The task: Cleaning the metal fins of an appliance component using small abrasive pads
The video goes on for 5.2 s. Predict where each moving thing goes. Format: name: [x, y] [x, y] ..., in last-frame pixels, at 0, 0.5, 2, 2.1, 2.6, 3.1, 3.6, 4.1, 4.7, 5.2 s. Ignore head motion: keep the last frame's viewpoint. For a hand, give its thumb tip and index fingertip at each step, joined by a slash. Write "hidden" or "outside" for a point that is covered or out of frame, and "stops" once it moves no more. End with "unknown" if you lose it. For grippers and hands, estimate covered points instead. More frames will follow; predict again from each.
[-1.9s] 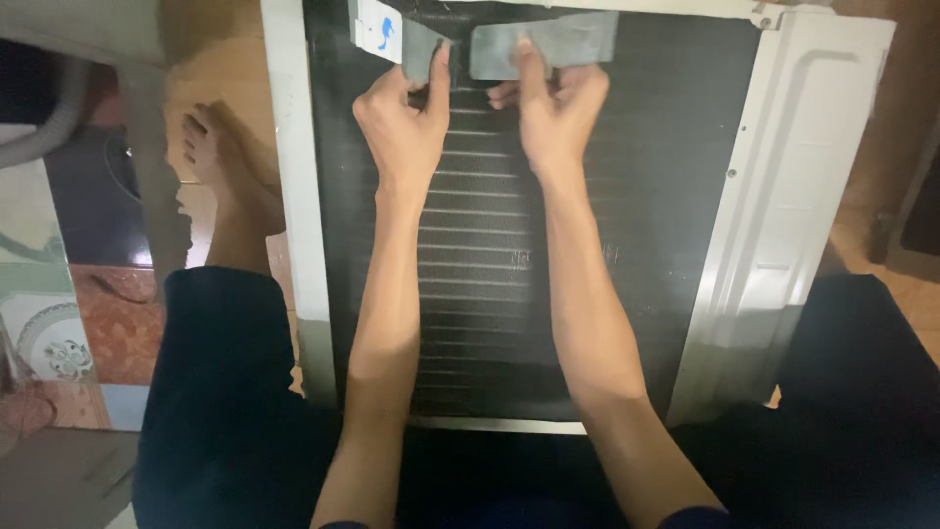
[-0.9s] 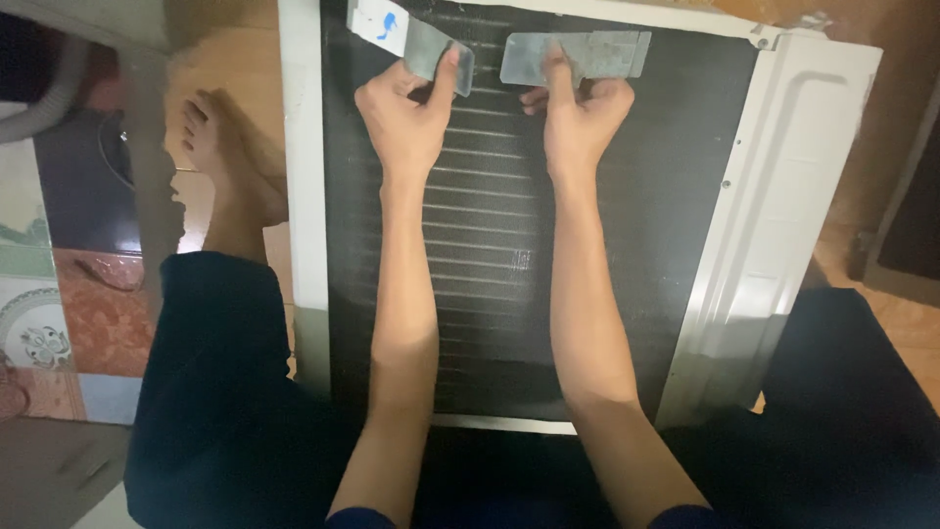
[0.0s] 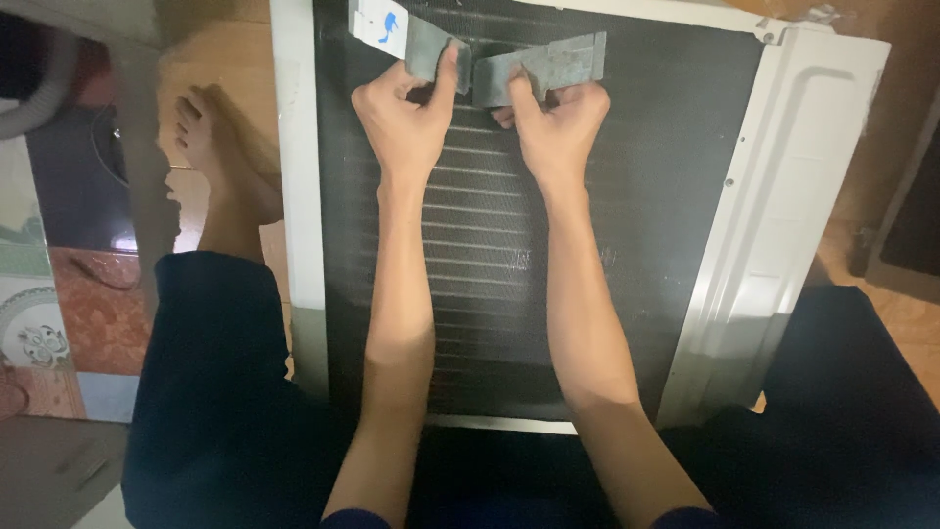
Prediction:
metal scraper with white and blue label: [408, 40] [417, 44] [428, 46] [428, 46] [426, 45] [427, 47] [401, 36] [378, 68] [403, 154] [340, 131]
plain gray metal scraper: [540, 69] [540, 69] [534, 65] [533, 65] [538, 68] [535, 69] [622, 55] [556, 73] [513, 167] outside
left hand: [451, 53]/[441, 87] [456, 58]/[439, 99] [459, 59]/[446, 85] [459, 58]/[445, 83] [455, 57]/[444, 91] [455, 60]/[442, 93] [435, 62]/[423, 92] [417, 53]/[394, 105] [405, 98]/[465, 52] [309, 115]/[369, 33]
right hand: [517, 72]/[515, 95] [514, 73]/[514, 95] [513, 67]/[503, 101] [513, 66]/[502, 95] [517, 69]/[508, 86] [518, 66]/[510, 85] [559, 60]/[560, 59] [546, 80]/[567, 55] [532, 170]/[503, 121] outside

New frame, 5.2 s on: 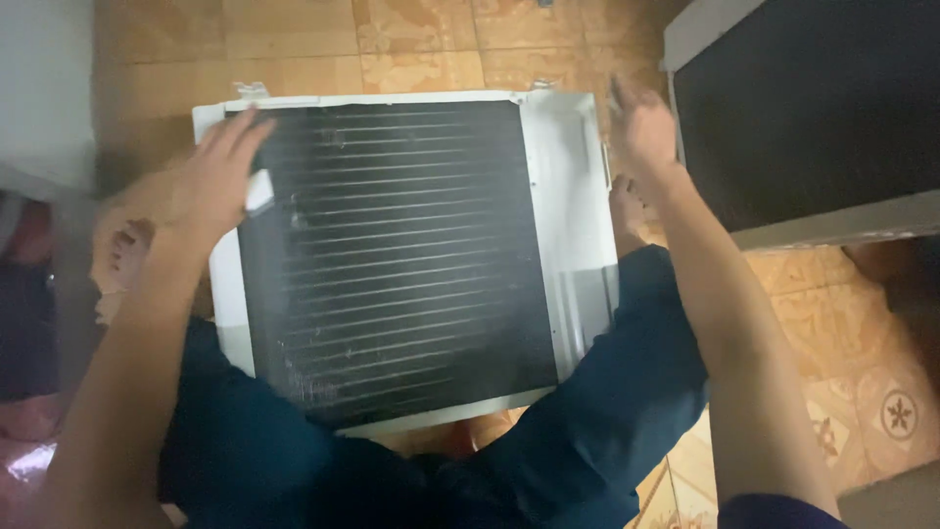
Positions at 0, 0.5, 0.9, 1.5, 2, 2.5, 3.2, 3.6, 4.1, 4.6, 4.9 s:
metal scraper with white and blue label: [257, 191] [166, 171] [153, 184] [167, 194] [176, 194] [178, 199] [164, 212] [148, 207] [165, 209] [160, 189] [155, 182]
plain gray metal scraper: [618, 100] [671, 116] [664, 112] [651, 137] [616, 137] [609, 130] [644, 134] [630, 108] [604, 110] [635, 116] [654, 119]
left hand: [235, 187]/[269, 126] [177, 170]/[171, 155] [159, 185]/[152, 183] [169, 210]/[168, 200] [177, 210]/[191, 192] [170, 218]/[188, 190] [157, 231]/[170, 204] [142, 227]/[153, 200] [161, 232]/[177, 203] [161, 207]/[169, 183] [156, 200]/[148, 192]
right hand: [616, 116]/[614, 79] [665, 124]/[685, 125] [660, 114]/[669, 119] [644, 135]/[661, 136] [613, 143]/[616, 146] [608, 131]/[614, 138] [631, 117]/[638, 114] [626, 119]/[628, 101] [601, 111]/[614, 116] [652, 120]/[666, 126] [639, 128]/[646, 123]

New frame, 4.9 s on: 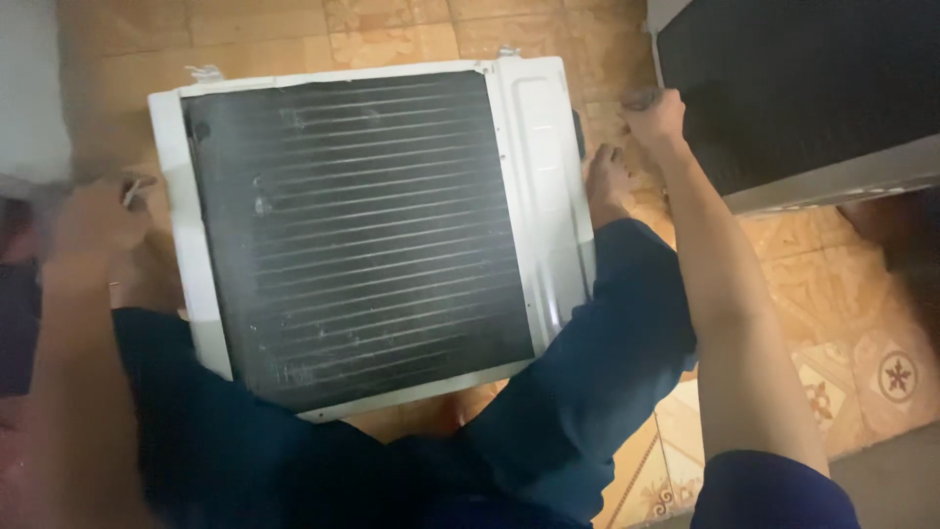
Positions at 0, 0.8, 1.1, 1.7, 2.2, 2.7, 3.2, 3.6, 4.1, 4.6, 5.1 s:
metal scraper with white and blue label: [132, 191] [146, 216] [137, 211] [148, 216] [141, 221] [142, 215] [148, 218] [147, 219] [113, 217] [120, 217] [129, 222]
plain gray metal scraper: [640, 101] [633, 170] [627, 174] [618, 181] [619, 164] [624, 137] [617, 144] [619, 136] [598, 101] [586, 93] [568, 104]
left hand: [134, 210]/[126, 201] [144, 235]/[148, 210] [139, 233]/[143, 208] [150, 235]/[150, 213] [144, 245]/[142, 223] [141, 234]/[138, 214] [149, 238]/[146, 215] [146, 235]/[144, 214] [121, 237]/[125, 224] [128, 223]/[127, 224] [134, 237]/[133, 227]
right hand: [626, 111]/[632, 106] [610, 161]/[618, 163] [620, 153]/[637, 151] [599, 149]/[602, 161] [602, 154]/[607, 162] [614, 144]/[627, 140] [608, 160]/[619, 153] [614, 154]/[623, 145] [624, 49]/[618, 67] [610, 81]/[604, 81] [592, 108]/[592, 102]

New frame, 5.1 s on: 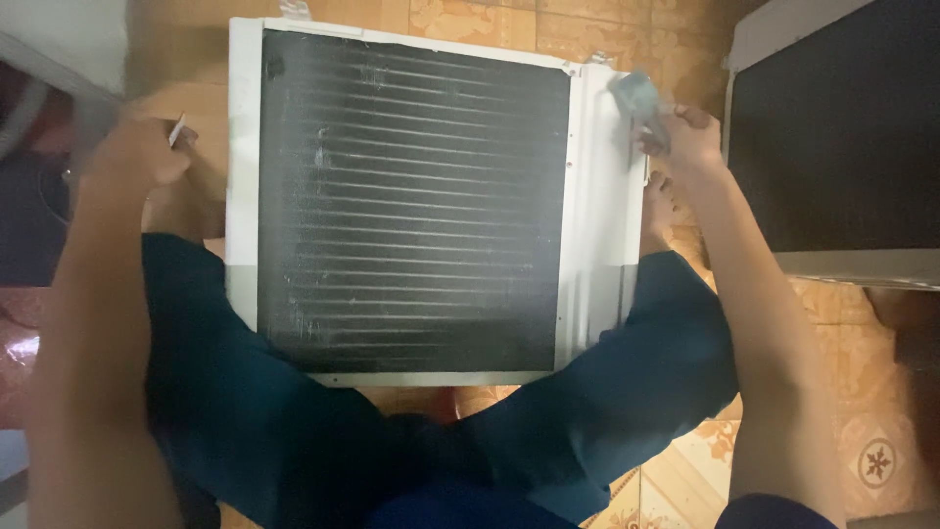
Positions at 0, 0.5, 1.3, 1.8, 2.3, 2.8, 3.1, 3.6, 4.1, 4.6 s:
metal scraper with white and blue label: [178, 131] [164, 114] [164, 159] [160, 221] [135, 172] [162, 135] [157, 134] [157, 128] [161, 132] [188, 136]
plain gray metal scraper: [642, 107] [683, 99] [703, 227] [696, 248] [751, 112] [705, 161] [705, 157] [702, 150] [727, 125] [700, 142]
left hand: [181, 147]/[180, 137] [176, 126]/[160, 89] [172, 160]/[155, 144] [141, 171]/[126, 166] [105, 179]/[106, 152] [150, 174]/[139, 137] [157, 175]/[142, 152] [167, 170]/[139, 140] [175, 178]/[147, 144] [203, 145]/[161, 112]
right hand: [665, 117]/[666, 111] [671, 113]/[685, 115] [669, 224]/[707, 227] [695, 244]/[712, 249] [730, 150]/[757, 139] [699, 189]/[717, 202] [699, 180]/[730, 191] [703, 177]/[728, 184] [719, 156]/[740, 164] [696, 171]/[713, 181]

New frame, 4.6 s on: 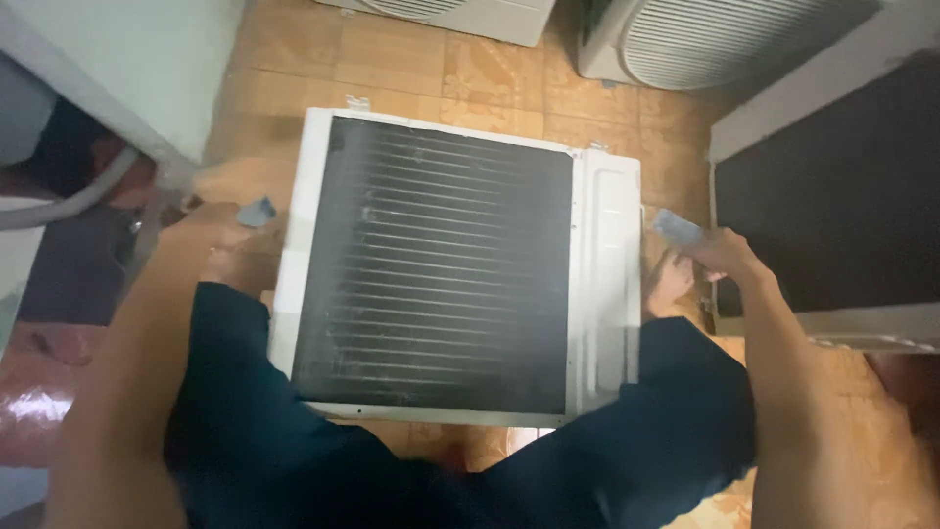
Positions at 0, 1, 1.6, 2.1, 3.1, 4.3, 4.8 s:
metal scraper with white and blue label: [251, 215] [277, 174] [287, 176] [282, 170] [301, 186] [308, 200] [300, 191]
plain gray metal scraper: [681, 231] [643, 209] [628, 206] [629, 209] [624, 218] [611, 221] [603, 214]
left hand: [262, 222]/[233, 196] [290, 198]/[249, 186] [304, 194]/[256, 175] [296, 187]/[261, 170] [321, 198]/[266, 188] [309, 185]/[269, 200] [281, 184]/[259, 192]
right hand: [681, 254]/[697, 263] [630, 230]/[655, 235] [615, 227]/[649, 231] [616, 228]/[645, 244] [605, 226]/[642, 256] [606, 233]/[629, 217] [700, 108]/[720, 87]

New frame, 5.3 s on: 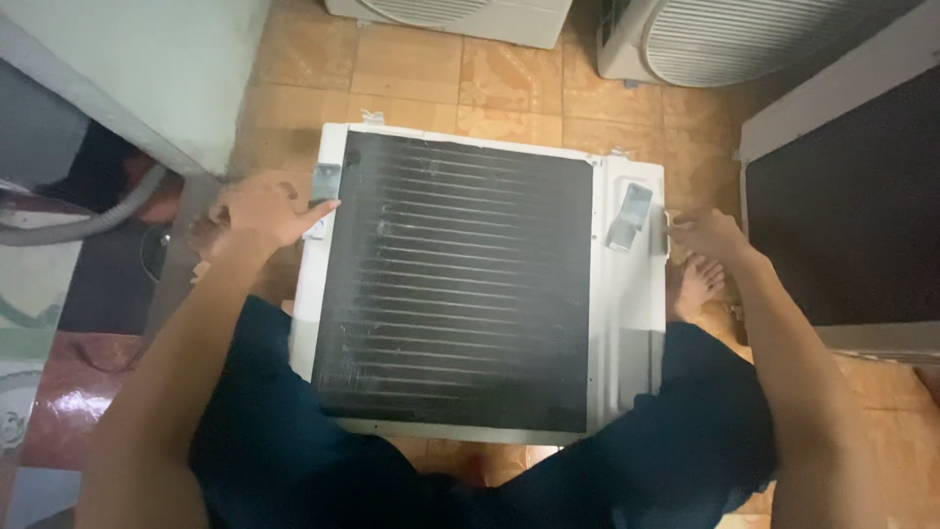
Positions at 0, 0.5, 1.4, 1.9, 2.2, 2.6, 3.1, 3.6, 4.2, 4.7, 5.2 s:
metal scraper with white and blue label: [322, 197] [328, 186] [326, 180] [337, 178] [336, 176] [342, 171] [363, 173] [342, 195] [356, 201] stops
plain gray metal scraper: [629, 216] [629, 216] [629, 216] [636, 219] [636, 217] [630, 221] [641, 199] [649, 201] [653, 208] stops
left hand: [334, 199]/[292, 196] [348, 204]/[294, 200] [336, 207]/[287, 204] [340, 205]/[307, 200] [337, 202]/[314, 189] [343, 199]/[318, 194] [352, 205]/[347, 170] [338, 190]/[326, 180] [347, 190]/[350, 184] [357, 192]/[360, 188] [357, 193]/[361, 189]
right hand: [671, 236]/[676, 225] [678, 224]/[683, 215] [665, 225]/[674, 216] [624, 246]/[654, 202] [620, 248]/[651, 192] [614, 254]/[650, 196] [628, 220]/[653, 207] [670, 193]/[678, 190] [653, 204]/[671, 203] [643, 213]/[661, 222] [641, 217]/[661, 220]

